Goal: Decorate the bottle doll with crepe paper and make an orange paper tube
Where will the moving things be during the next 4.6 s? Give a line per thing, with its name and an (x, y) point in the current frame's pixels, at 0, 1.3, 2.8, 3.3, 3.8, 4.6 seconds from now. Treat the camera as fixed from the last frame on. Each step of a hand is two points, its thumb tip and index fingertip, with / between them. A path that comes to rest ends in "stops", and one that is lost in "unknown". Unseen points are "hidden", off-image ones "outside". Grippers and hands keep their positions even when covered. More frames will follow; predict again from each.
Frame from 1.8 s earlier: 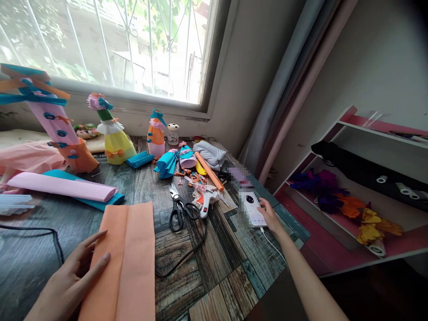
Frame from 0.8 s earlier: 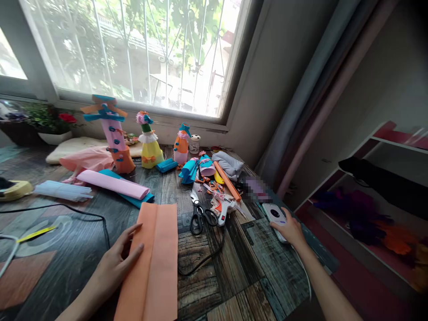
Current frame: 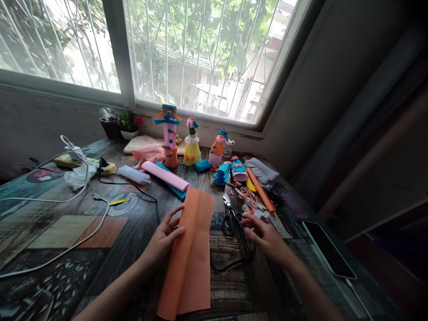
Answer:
orange crepe paper sheet: (191, 250) (220, 179) (231, 190) (226, 187) (222, 184) (207, 181)
left hand: (186, 224)/(183, 207) (211, 166)/(205, 153) (196, 171)/(199, 158) (216, 184)/(218, 171) (177, 147)/(195, 159) (187, 158)/(186, 159)
right hand: (246, 229)/(241, 218) (232, 178)/(224, 179) (242, 164)/(239, 163) unknown

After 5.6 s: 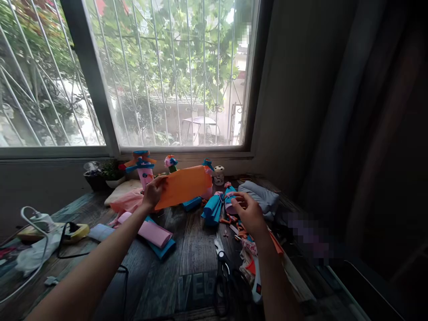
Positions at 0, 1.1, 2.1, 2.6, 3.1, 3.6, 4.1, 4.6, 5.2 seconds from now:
orange crepe paper sheet: (183, 186) (165, 275) outside outside outside outside outside (150, 297) (157, 298)
left hand: (167, 179)/(166, 176) (105, 271)/(131, 260) outside/(165, 311) outside (116, 283)/(155, 255) (86, 273)/(129, 267) (118, 245)/(135, 252) (130, 240)/(133, 251) (127, 255)/(141, 264)
right hand: (232, 198)/(231, 196) (210, 249)/(211, 248) outside outside (188, 286)/(187, 297) outside/(162, 315) (151, 312)/(151, 310) (171, 283)/(171, 287) (190, 255)/(192, 259)

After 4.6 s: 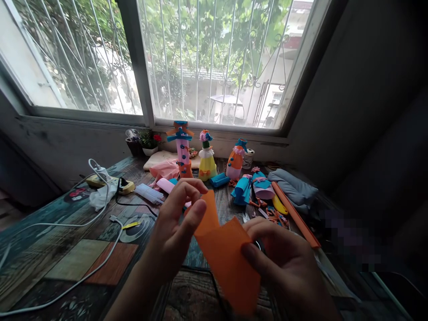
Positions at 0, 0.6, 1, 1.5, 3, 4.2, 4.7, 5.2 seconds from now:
orange crepe paper sheet: (227, 254) (228, 256) (247, 251) (240, 255) (241, 243) (237, 243) (238, 242) (243, 261)
left hand: (202, 199)/(201, 210) (198, 212)/(201, 222) (191, 218)/(196, 222) (196, 213)/(209, 221) (221, 221)/(225, 223) (231, 228)/(233, 232) (233, 228)/(235, 231) (223, 215)/(224, 222)
right hand: (242, 247)/(244, 250) (256, 226)/(257, 230) (277, 210)/(270, 217) (258, 226)/(255, 240) (254, 229)/(248, 231) (248, 233)/(244, 230) (247, 233)/(245, 236) (254, 230)/(249, 228)

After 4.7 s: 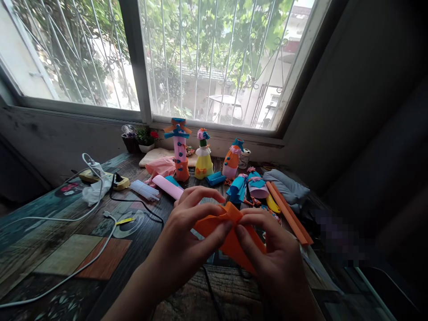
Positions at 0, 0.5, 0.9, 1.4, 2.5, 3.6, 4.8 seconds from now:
orange crepe paper sheet: (231, 235) (235, 253) (214, 250) (233, 277) (239, 269) (236, 261) (201, 174)
left hand: (226, 222)/(228, 224) (217, 209)/(217, 216) (214, 216)/(215, 219) (228, 253)/(232, 263) (220, 225)/(221, 229) (210, 216)/(209, 221) (141, 167)/(134, 165)
right hand: (239, 227)/(238, 230) (246, 224)/(242, 222) (260, 216)/(256, 213) (229, 276)/(223, 223) (229, 231)/(223, 218) (238, 219)/(236, 206) (290, 198)/(281, 203)

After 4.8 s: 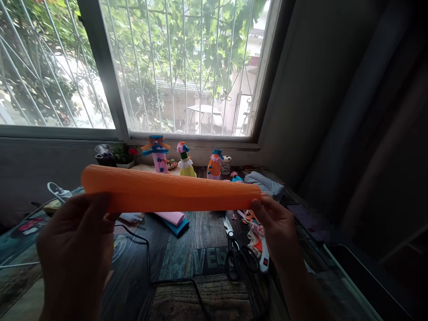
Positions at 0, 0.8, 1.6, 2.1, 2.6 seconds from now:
orange crepe paper sheet: (174, 192) (202, 249) (204, 262) (207, 262) (207, 264)
left hand: (116, 194)/(109, 193) (163, 250)/(161, 252) (157, 265)/(151, 273) (163, 265)/(158, 272) (161, 267)/(155, 271)
right hand: (251, 200)/(246, 205) (244, 240)/(243, 240) (255, 249)/(254, 245) (253, 249)/(252, 244) (252, 251)/(253, 245)

